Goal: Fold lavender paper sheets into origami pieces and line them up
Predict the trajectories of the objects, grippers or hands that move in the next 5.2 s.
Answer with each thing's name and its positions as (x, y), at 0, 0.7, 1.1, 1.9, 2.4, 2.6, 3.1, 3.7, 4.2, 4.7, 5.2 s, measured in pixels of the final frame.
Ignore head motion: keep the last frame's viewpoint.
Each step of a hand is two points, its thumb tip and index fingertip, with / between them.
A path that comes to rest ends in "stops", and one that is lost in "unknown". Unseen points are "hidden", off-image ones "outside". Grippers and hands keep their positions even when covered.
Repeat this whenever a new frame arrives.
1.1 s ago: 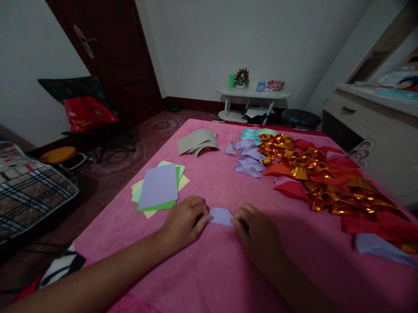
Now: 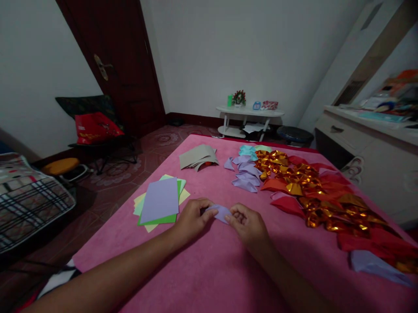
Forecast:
lavender origami piece: (221, 213) (228, 209) (232, 210) (226, 209) (225, 213) (225, 214) (223, 213) (227, 208) (229, 209) stops
left hand: (218, 212)/(217, 217) (219, 193)/(221, 197) (229, 212)/(227, 204) (221, 200)/(220, 195) (221, 200)/(220, 199) (221, 200)/(220, 200) (220, 200)/(217, 202) (228, 209)/(226, 207) (219, 206)/(220, 209) (223, 206)/(217, 212) (223, 205)/(218, 215)
right hand: (227, 217)/(230, 222) (235, 207)/(234, 219) (238, 205)/(241, 220) (235, 208)/(231, 218) (233, 216)/(226, 222) (232, 217)/(225, 222) (228, 217)/(223, 214) (235, 210)/(231, 210) (239, 205)/(238, 207) (237, 205)/(243, 214) (241, 205)/(242, 212)

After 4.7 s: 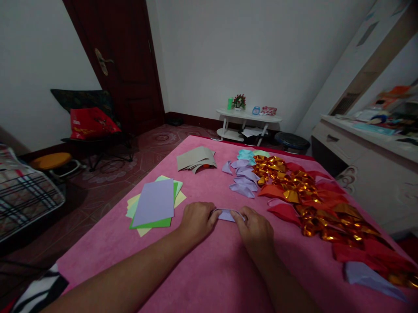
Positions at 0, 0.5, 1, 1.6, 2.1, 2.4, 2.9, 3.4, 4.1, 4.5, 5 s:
lavender origami piece: (227, 215) (227, 216) (226, 215) (226, 216) (229, 216) (230, 216) (228, 211) (226, 209) (243, 197) (244, 197) (241, 210)
left hand: (220, 211)/(213, 217) (221, 210)/(214, 219) (220, 206)/(212, 222) (220, 205)/(209, 220) (221, 205)/(214, 221) (223, 209)/(212, 222) (219, 204)/(213, 217) (217, 206)/(217, 212) (220, 211)/(222, 207) (220, 210)/(222, 201) (228, 200)/(228, 192)
right hand: (235, 211)/(240, 220) (239, 211)/(239, 218) (237, 212)/(236, 220) (237, 212)/(234, 222) (243, 211)/(241, 225) (244, 210)/(243, 226) (241, 209)/(237, 217) (240, 214)/(239, 219) (258, 201)/(257, 204) (258, 204)/(256, 196) (256, 205)/(251, 205)

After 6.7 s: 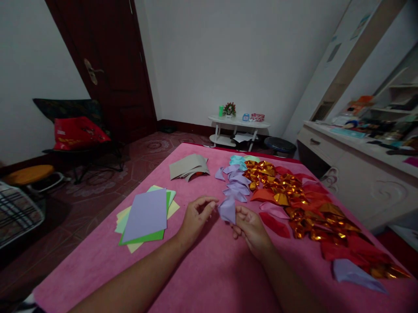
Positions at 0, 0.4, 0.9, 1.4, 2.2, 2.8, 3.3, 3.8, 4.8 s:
lavender origami piece: (227, 210) (224, 212) (246, 200) (231, 162) (221, 157) stops
lavender origami piece: (219, 175) (219, 175) (219, 175) (219, 175) (219, 175) (219, 175) (221, 159) stops
lavender paper sheet: (147, 214) (147, 214) (147, 214) (147, 214) (147, 214) (147, 214) (147, 214) (147, 214) (145, 203)
left hand: (215, 203)/(218, 203) (212, 198)/(215, 199) (215, 202)/(217, 201) (219, 199)/(222, 197) (218, 200)/(223, 199) (218, 201)/(224, 201) (219, 201)/(224, 201) (219, 201)/(225, 201) (173, 228)/(171, 205)
right hand: (231, 214)/(231, 213) (228, 216)/(231, 217) (260, 205)/(258, 208) (240, 166)/(241, 170) (227, 152)/(231, 153) (226, 165)/(221, 164) (228, 157)/(229, 158) (225, 158)/(228, 160) (223, 234)/(222, 233)

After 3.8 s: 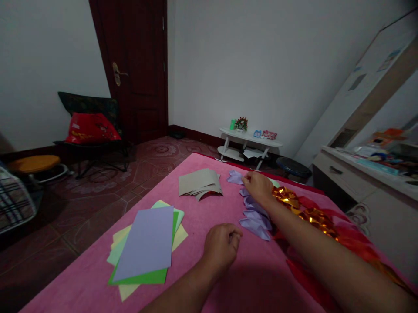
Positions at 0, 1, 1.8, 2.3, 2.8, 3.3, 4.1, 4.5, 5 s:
lavender paper sheet: (148, 242) (149, 226) (187, 248) outside outside outside (238, 302) (239, 269) (245, 281)
left hand: (236, 236)/(243, 237) (182, 274)/(181, 236) (178, 279)/(182, 282) (240, 267)/(222, 270) outside outside outside (239, 266)/(233, 273) (240, 277)/(237, 295)
right hand: (244, 179)/(246, 182) (245, 292)/(241, 287) (249, 292)/(245, 285) outside/(270, 292) outside outside outside (268, 285)/(272, 303) (272, 284)/(278, 303)

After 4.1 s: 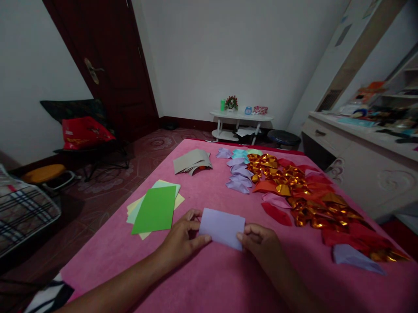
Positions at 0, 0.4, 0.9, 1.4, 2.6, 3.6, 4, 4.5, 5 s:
lavender paper sheet: (222, 229) (222, 210) (228, 216) (229, 215) (233, 216) (232, 219) (231, 223) (229, 226) (232, 226)
left hand: (214, 236)/(215, 236) (217, 204)/(216, 211) (219, 211)/(219, 223) (215, 209)/(217, 215) (216, 211)/(216, 216) (214, 211)/(212, 219) (214, 212)/(207, 219) (212, 218)/(216, 218) (226, 217)/(226, 216)
right hand: (238, 233)/(246, 244) (237, 212)/(241, 222) (241, 212)/(246, 221) (243, 212)/(248, 219) (249, 209)/(252, 216) (248, 211)/(252, 218) (246, 212)/(253, 223) (246, 218)/(244, 216) (246, 218)/(243, 217)

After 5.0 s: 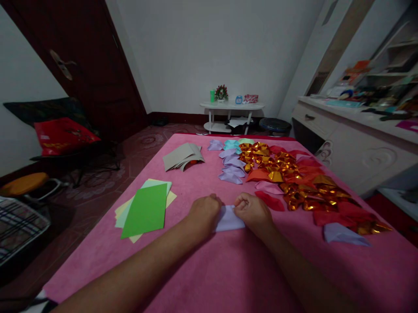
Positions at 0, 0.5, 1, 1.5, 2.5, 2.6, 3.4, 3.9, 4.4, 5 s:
lavender paper sheet: (227, 218) (226, 219) (225, 220) (224, 221) (225, 220) (229, 218) (224, 219) (220, 210) (217, 223) (216, 210)
left hand: (220, 209)/(220, 209) (223, 221)/(220, 210) (223, 235)/(220, 213) (221, 239)/(219, 215) (223, 242)/(224, 216) (229, 247)/(229, 218) (218, 228)/(223, 211) (222, 228)/(221, 229) (207, 211)/(210, 216) (206, 200)/(200, 193)
right hand: (240, 209)/(237, 208) (239, 209)/(237, 208) (238, 209)/(236, 208) (238, 209)/(237, 209) (231, 263)/(236, 221) (231, 262)/(236, 221) (234, 229)/(225, 223) (226, 225)/(218, 229) (234, 217)/(231, 225) (226, 212)/(228, 204)

